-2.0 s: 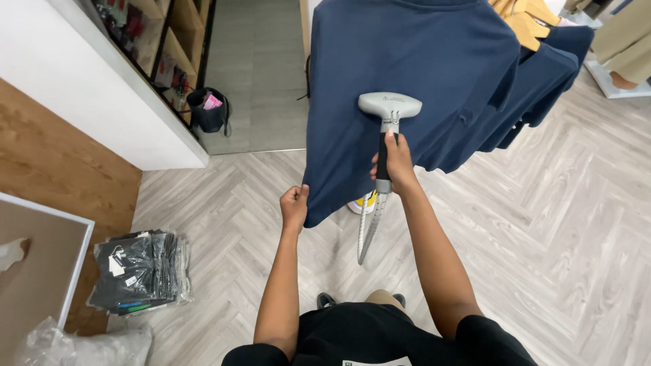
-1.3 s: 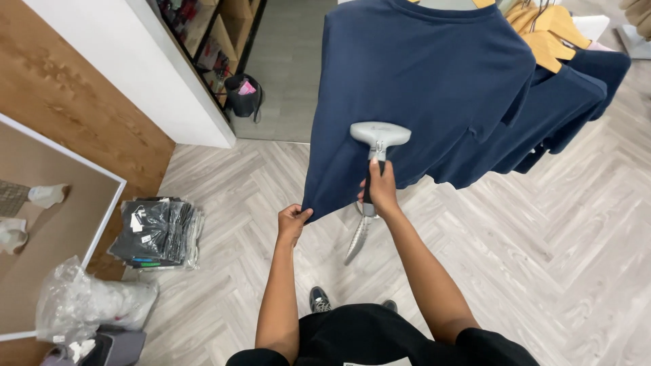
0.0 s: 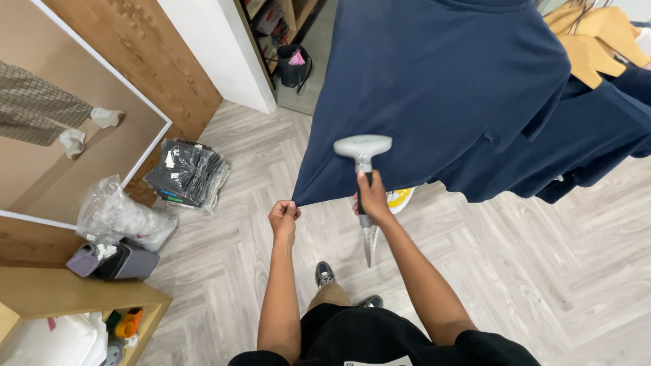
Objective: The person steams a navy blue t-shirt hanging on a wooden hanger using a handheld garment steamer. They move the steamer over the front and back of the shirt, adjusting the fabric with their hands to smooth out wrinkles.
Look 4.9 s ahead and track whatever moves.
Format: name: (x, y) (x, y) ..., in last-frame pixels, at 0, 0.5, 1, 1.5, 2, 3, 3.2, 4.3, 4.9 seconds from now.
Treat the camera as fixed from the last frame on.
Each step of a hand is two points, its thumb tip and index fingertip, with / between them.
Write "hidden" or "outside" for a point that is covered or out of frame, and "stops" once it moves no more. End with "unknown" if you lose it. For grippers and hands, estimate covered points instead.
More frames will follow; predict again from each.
grey handheld garment steamer: (363, 156) (400, 136) (422, 125) (379, 154) (406, 111) (537, 92) (557, 86) (565, 84) (544, 82)
navy t-shirt on wooden hanger: (427, 91) (425, 89) (420, 87) (439, 77) (439, 77) (471, 87) (475, 90) (485, 94) (485, 94)
left hand: (292, 203)/(295, 204) (284, 191)/(287, 189) (287, 173)/(290, 173) (340, 186)/(333, 165) (406, 147)/(388, 137) (524, 136)/(499, 120) (538, 135)/(514, 120) (545, 131)/(522, 117) (528, 129)/(503, 113)
right hand: (361, 171)/(360, 177) (395, 154)/(390, 161) (415, 143)/(409, 149) (371, 170)/(369, 175) (511, 120)/(546, 116) (607, 145)/(604, 149) (617, 151)/(613, 148) outside/(642, 165) outside

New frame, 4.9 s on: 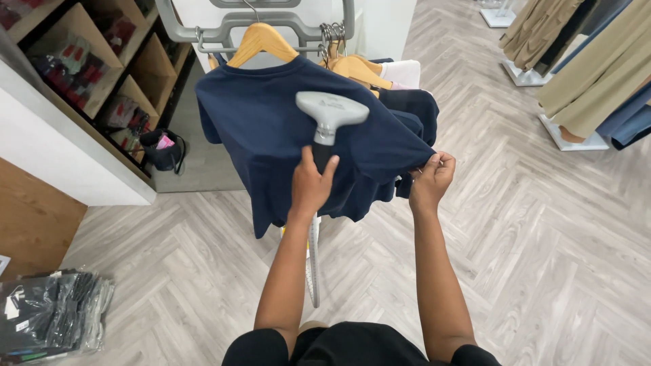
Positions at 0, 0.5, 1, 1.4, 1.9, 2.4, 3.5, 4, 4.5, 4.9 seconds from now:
grey handheld garment steamer: (329, 119) (346, 156) (339, 120) (330, 138) (303, 183) (305, 169) (341, 185) (350, 199) (342, 202) (340, 191)
left hand: (334, 157)/(315, 150) (345, 191)/(328, 181) (334, 159)/(318, 146) (321, 175)/(309, 161) (292, 212)/(284, 198) (293, 202)/(286, 188) (336, 218)/(324, 205) (351, 230)/(334, 218) (345, 233)/(331, 224) (342, 223)/(326, 213)
right hand: (440, 158)/(436, 156) (443, 163)/(440, 160) (436, 167)/(434, 165) (440, 160)/(438, 158) (343, 162)/(366, 153) (347, 197)/(350, 198) (382, 210)/(379, 209) (392, 202)/(387, 205) (371, 207)/(380, 214) (377, 226)/(383, 228)

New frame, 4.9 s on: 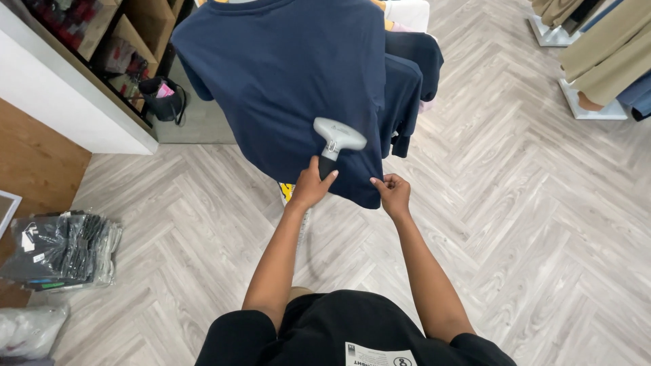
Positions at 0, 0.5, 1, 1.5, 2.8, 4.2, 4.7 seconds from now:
grey handheld garment steamer: (336, 140) (338, 162) (350, 183) (336, 184) (342, 145) (312, 148) (297, 103)
navy t-shirt on wooden hanger: (295, 86) (301, 90) (299, 94) (306, 90) (313, 96) stops
left hand: (336, 172)/(322, 163) (337, 192)/(324, 179) (343, 213)/(333, 196) (330, 209)/(320, 195) (328, 174)/(322, 155) (299, 176)/(295, 161) (296, 136)/(283, 123)
right hand: (373, 179)/(379, 182) (388, 178)/(386, 181) (388, 179)/(386, 183) (399, 177)/(393, 180) (398, 191)/(395, 194) (398, 182)/(393, 194) (400, 173)/(395, 187)

